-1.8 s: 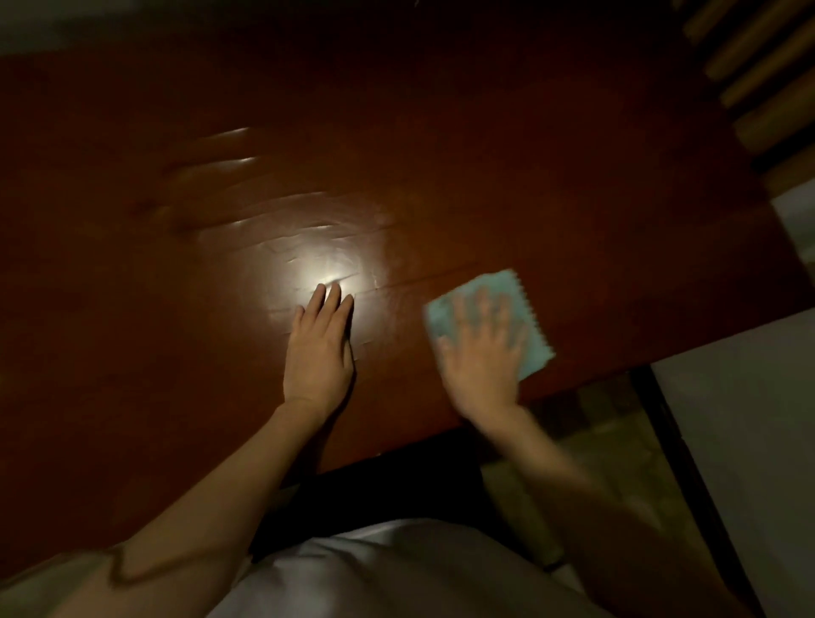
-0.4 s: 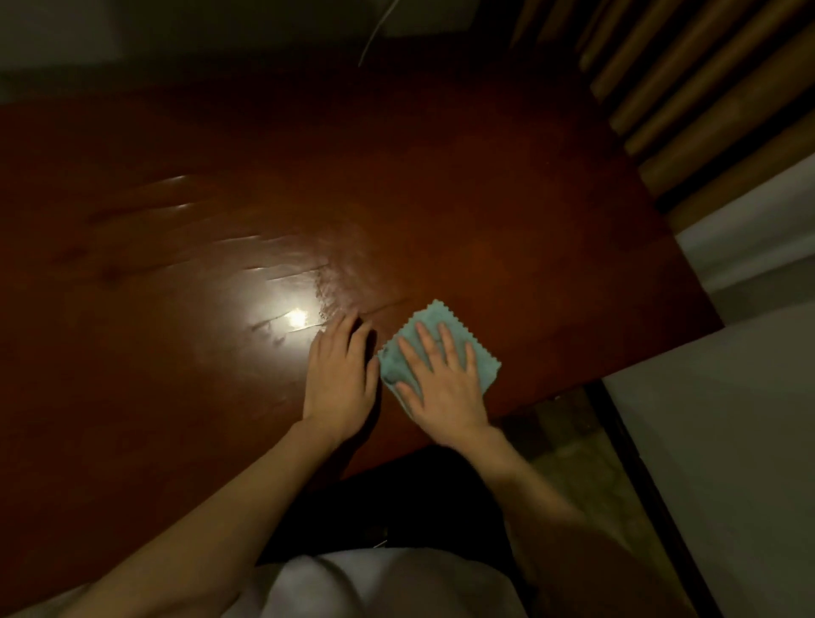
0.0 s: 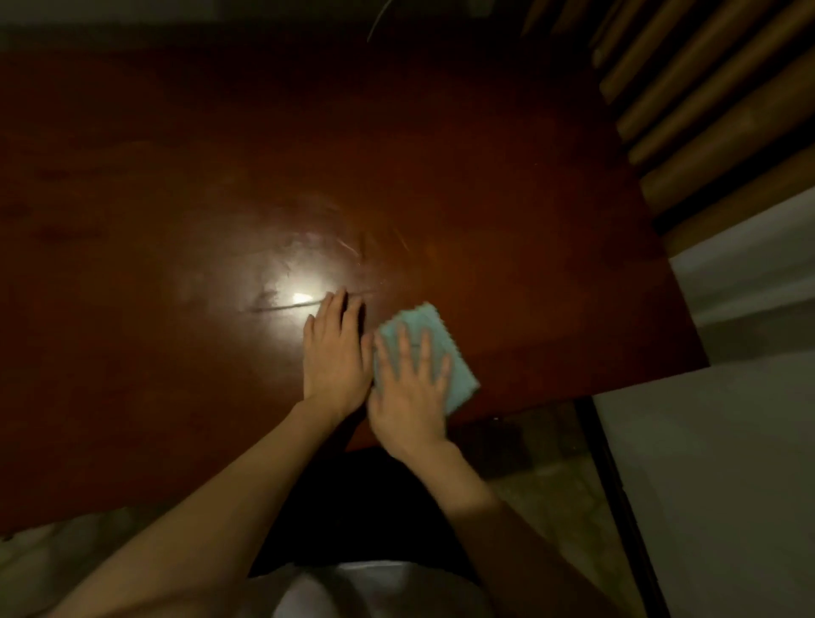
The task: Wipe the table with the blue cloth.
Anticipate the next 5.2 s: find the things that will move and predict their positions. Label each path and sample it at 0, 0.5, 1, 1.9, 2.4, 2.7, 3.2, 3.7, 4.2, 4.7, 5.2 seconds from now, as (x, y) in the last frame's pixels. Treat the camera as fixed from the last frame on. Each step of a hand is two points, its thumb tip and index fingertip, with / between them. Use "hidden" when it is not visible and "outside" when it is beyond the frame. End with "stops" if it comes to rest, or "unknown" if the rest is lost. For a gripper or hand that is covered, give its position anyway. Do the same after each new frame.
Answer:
light blue cloth: (423, 361) (464, 357) (471, 301) (442, 329) (403, 285) (366, 205) (394, 231) (402, 274) (446, 321) (474, 365) (519, 344)
left hand: (364, 328)/(354, 303) (368, 325)/(353, 297) (373, 324)/(355, 295) (341, 308)/(333, 290) (314, 276)/(298, 258) (309, 276)/(297, 256) (304, 279)/(294, 255) (307, 282)/(296, 256) (307, 277)/(295, 254) (360, 300)/(356, 266) (434, 331)/(438, 288)
right hand: (370, 384)/(382, 341) (418, 373)/(430, 323) (428, 319)/(432, 274) (398, 343)/(408, 309) (358, 299)/(373, 264) (321, 215)/(334, 185) (358, 249)/(355, 220) (376, 305)/(364, 273) (420, 358)/(402, 321) (445, 399)/(432, 356) (483, 358)/(487, 324)

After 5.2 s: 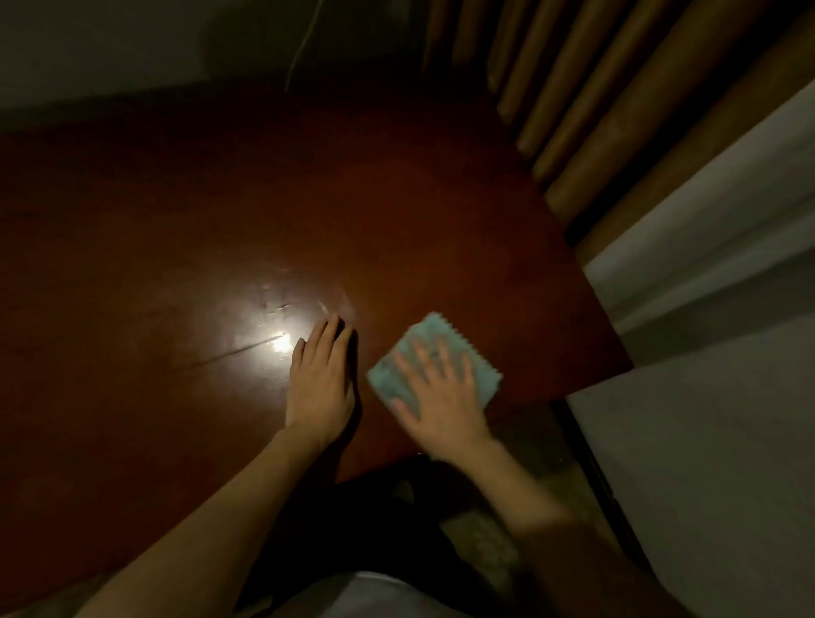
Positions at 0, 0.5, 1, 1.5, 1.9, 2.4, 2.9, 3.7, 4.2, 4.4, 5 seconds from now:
light blue cloth: (434, 373) (466, 386) (526, 368) (587, 369) (516, 373) (474, 360) (519, 288) (456, 294) (457, 311) (494, 266) (420, 268)
left hand: (345, 371)/(346, 325) (408, 359)/(384, 321) (415, 361)/(386, 321) (416, 361)/(387, 322) (416, 360)/(388, 322) (405, 339)/(385, 322) (378, 285)/(358, 263) (367, 283)/(360, 265) (367, 282)/(360, 265) (367, 282)/(361, 266) (345, 265)/(350, 253)
right hand: (395, 393)/(404, 355) (423, 406)/(430, 368) (489, 375)/(495, 341) (548, 357)/(568, 324) (469, 381)/(479, 340) (430, 373)/(442, 337) (478, 273)/(503, 247) (419, 306)/(420, 278) (414, 322)/(427, 288) (453, 258)/(472, 232) (376, 266)/(396, 235)

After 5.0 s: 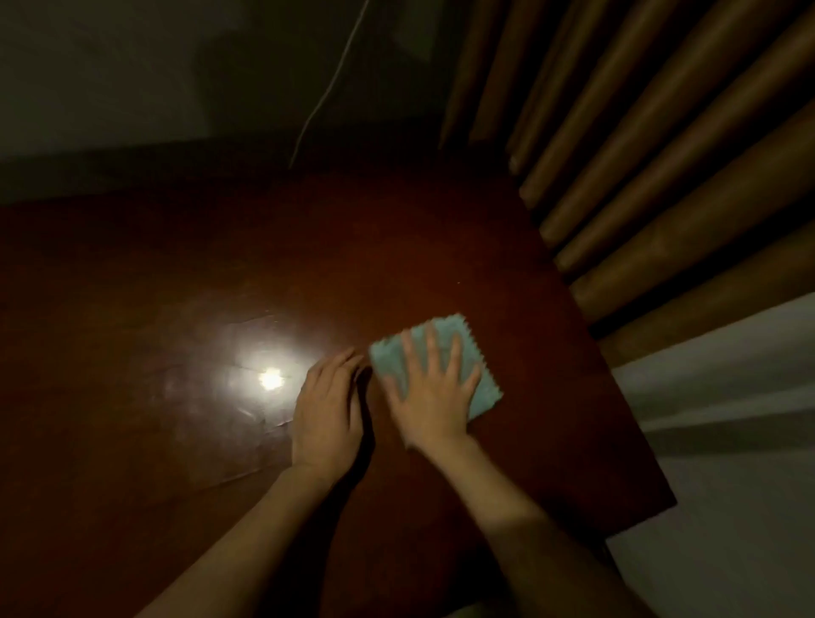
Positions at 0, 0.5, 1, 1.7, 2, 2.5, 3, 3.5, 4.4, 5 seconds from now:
light blue cloth: (436, 373) (409, 355) (403, 361) (353, 276) (300, 216) (312, 210) (311, 248) (295, 270) (316, 268) (382, 290)
left hand: (354, 380)/(359, 357) (305, 343)/(307, 318) (304, 292)/(296, 273) (302, 273)/(279, 254) (312, 276)/(265, 250) (325, 276)/(265, 248) (239, 346)/(191, 309) (229, 349)/(191, 313) (213, 346)/(194, 323) (200, 356)/(193, 335)
right hand: (387, 371)/(409, 331) (359, 353)/(384, 315) (357, 379)/(370, 342) (310, 301)/(311, 267) (270, 241)/(255, 213) (278, 232)/(268, 204) (275, 275)/(265, 241) (255, 296)/(249, 261) (276, 290)/(276, 257) (340, 300)/(346, 265)

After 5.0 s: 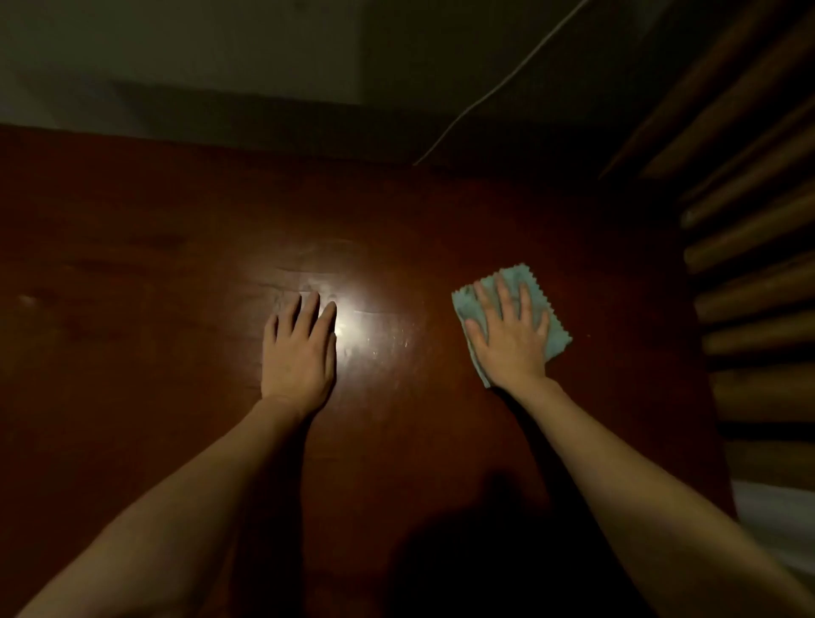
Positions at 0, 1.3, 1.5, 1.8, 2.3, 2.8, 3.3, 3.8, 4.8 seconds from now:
light blue cloth: (511, 322) (579, 345) (682, 336) (587, 349) (674, 394) (533, 328) (571, 248) (637, 223) (529, 222)
left hand: (331, 335)/(326, 310) (487, 326)/(472, 300) (487, 325)/(472, 299) (487, 324)/(473, 299) (486, 326)/(473, 302) (485, 319)/(470, 299) (484, 308)/(455, 274) stops
right hand: (467, 319)/(480, 284) (543, 365)/(543, 324) (651, 313)/(666, 293) (552, 361)/(560, 323) (625, 367)/(651, 346) (493, 345)/(494, 307) (534, 246)/(545, 216) (607, 206)/(625, 183) (491, 213)/(508, 180)

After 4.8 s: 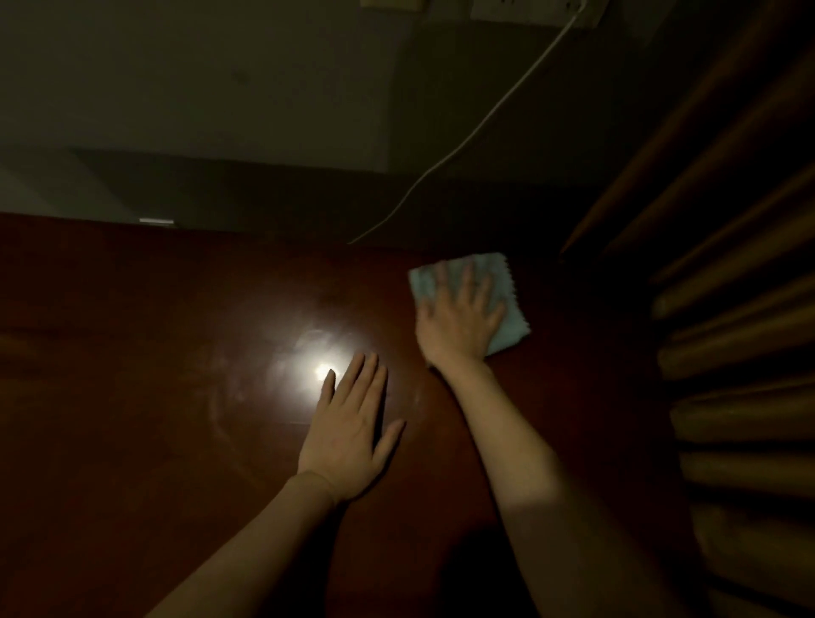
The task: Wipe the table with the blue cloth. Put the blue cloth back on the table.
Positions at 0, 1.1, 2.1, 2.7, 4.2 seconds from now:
light blue cloth: (469, 306) (417, 576) outside outside outside
left hand: (400, 415)/(382, 366) outside outside outside outside
right hand: (424, 296)/(445, 259) (365, 616)/(381, 545) outside outside outside

